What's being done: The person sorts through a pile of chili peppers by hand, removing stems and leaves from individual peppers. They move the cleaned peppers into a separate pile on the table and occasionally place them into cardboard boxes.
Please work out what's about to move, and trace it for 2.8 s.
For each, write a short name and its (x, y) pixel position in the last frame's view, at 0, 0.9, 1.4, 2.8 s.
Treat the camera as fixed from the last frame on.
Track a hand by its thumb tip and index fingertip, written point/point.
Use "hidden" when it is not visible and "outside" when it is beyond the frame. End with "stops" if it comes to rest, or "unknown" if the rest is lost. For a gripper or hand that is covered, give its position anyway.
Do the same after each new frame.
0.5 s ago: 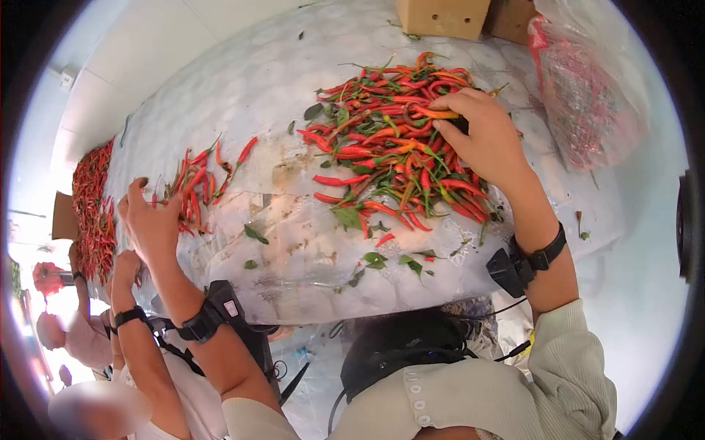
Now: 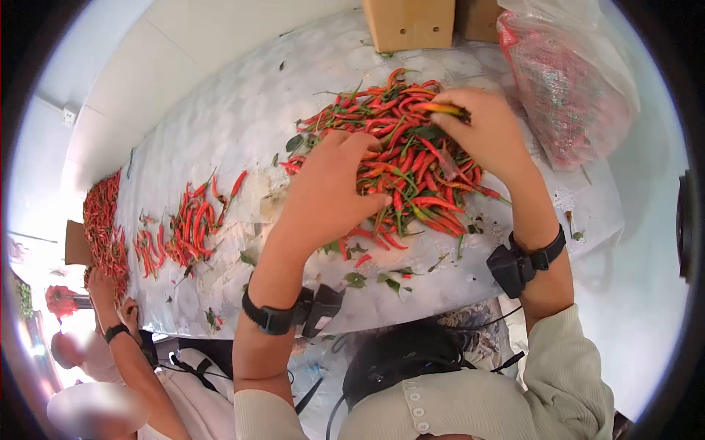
orange-yellow chili pepper: (443, 109) (411, 111) (383, 141) hidden
handful of red chili peppers: hidden (345, 155) (319, 154) (261, 172)
left hand: (385, 196)/(370, 146) (354, 170)/(342, 145) (322, 161)/(314, 137) (241, 159)/(267, 143)
right hand: (436, 119)/(438, 106) (419, 116)/(416, 95) (380, 153)/(381, 128) (313, 203)/(308, 172)

